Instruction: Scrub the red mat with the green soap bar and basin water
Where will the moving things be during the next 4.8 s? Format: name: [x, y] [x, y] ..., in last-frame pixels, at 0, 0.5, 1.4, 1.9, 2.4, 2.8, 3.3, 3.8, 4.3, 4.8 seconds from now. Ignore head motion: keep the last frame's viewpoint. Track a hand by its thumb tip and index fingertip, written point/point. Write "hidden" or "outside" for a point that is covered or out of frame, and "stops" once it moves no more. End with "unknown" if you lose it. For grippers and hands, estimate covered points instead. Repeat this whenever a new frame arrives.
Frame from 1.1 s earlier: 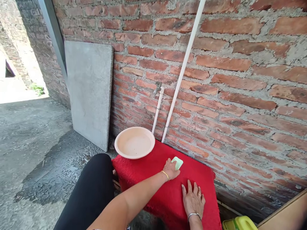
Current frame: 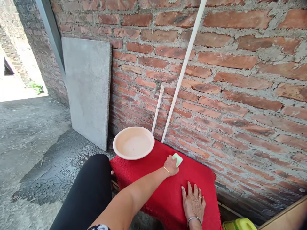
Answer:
light green soap bar: [177, 160] [173, 156] [169, 157] [168, 163] [173, 172] [163, 167] [151, 165] [152, 168] [157, 174] [161, 181]
left hand: [178, 167]/[175, 158] [175, 164]/[172, 155] [172, 165]/[170, 157] [170, 172]/[168, 163] [174, 181]/[171, 169] [164, 178]/[162, 166] [152, 174]/[151, 163] [154, 179]/[152, 166] [157, 186]/[156, 172] [161, 194]/[160, 177]

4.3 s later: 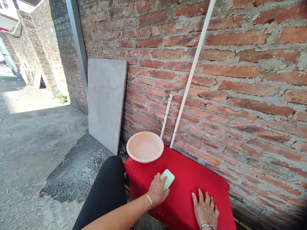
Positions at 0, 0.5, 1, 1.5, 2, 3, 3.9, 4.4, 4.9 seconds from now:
light green soap bar: [167, 180] [171, 186] [161, 177] [161, 172] [164, 172] [179, 186] [158, 168] [174, 190] [176, 206]
left hand: [167, 191]/[166, 177] [171, 200]/[170, 183] [161, 188]/[160, 175] [163, 183]/[161, 171] [166, 182]/[163, 171] [180, 198]/[177, 181] [161, 176]/[159, 166] [171, 203]/[175, 191] [174, 213]/[179, 204]
right hand: [194, 195]/[200, 190] [193, 195]/[201, 190] [193, 195]/[200, 190] [193, 195]/[200, 190] [193, 195]/[201, 190] [193, 195]/[200, 190] [193, 195]/[200, 190] [194, 197]/[197, 187] [178, 210]/[174, 193]

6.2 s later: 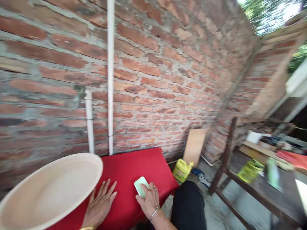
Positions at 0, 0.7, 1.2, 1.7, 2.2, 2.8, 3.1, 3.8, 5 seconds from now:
light green soap bar: [142, 187] [140, 186] [139, 186] [150, 180] [151, 182] [162, 180] [161, 176] [161, 172] [154, 172]
right hand: [136, 199]/[138, 185] [138, 197]/[145, 185] [133, 194]/[136, 183] [146, 185]/[149, 178] [150, 187]/[151, 180] [160, 186]/[161, 180] [157, 180]/[161, 174] [155, 175]/[159, 171] [151, 176]/[153, 172]

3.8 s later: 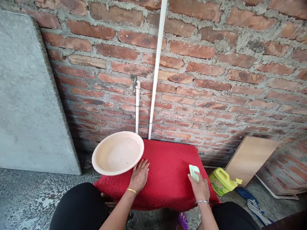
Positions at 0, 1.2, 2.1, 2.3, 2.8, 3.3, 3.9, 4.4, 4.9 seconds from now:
light green soap bar: [195, 173] [187, 170] [168, 165] [164, 166] [164, 165] [190, 164] [191, 164] [178, 163] [166, 165]
right hand: [188, 174]/[193, 171] [183, 173]/[186, 169] [169, 171]/[170, 164] [165, 171]/[165, 164] [165, 170]/[166, 164] [185, 166]/[189, 163] [186, 166]/[190, 163] [176, 168]/[178, 163] [166, 170]/[167, 164]

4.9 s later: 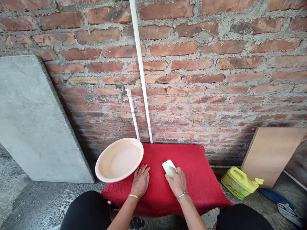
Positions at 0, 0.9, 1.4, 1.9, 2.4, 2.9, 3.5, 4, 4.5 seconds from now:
light green soap bar: [169, 169] [185, 167] [188, 166] [174, 168] [166, 167] [178, 164] [180, 161] [189, 161] [178, 158]
right hand: [169, 174]/[171, 167] [182, 170]/[185, 166] [185, 170]/[188, 166] [174, 174]/[175, 168] [166, 172]/[167, 167] [175, 168]/[178, 163] [177, 164]/[182, 161] [183, 162]/[189, 160] [174, 161]/[179, 158]

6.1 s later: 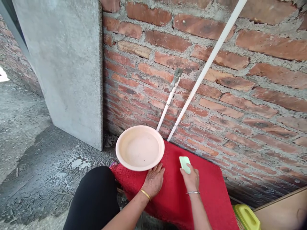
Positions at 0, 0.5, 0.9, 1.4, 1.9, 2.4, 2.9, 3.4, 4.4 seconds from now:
light green soap bar: [185, 165] [200, 170] [172, 160] [175, 161] [193, 164] [192, 163] [206, 173] [193, 171] [198, 177]
right hand: [183, 168]/[187, 164] [194, 171]/[200, 170] [171, 165]/[174, 160] [174, 165]/[177, 160] [188, 165]/[193, 164] [188, 165]/[192, 163] [202, 171]/[206, 172] [191, 176]/[193, 171] [198, 183]/[199, 177]

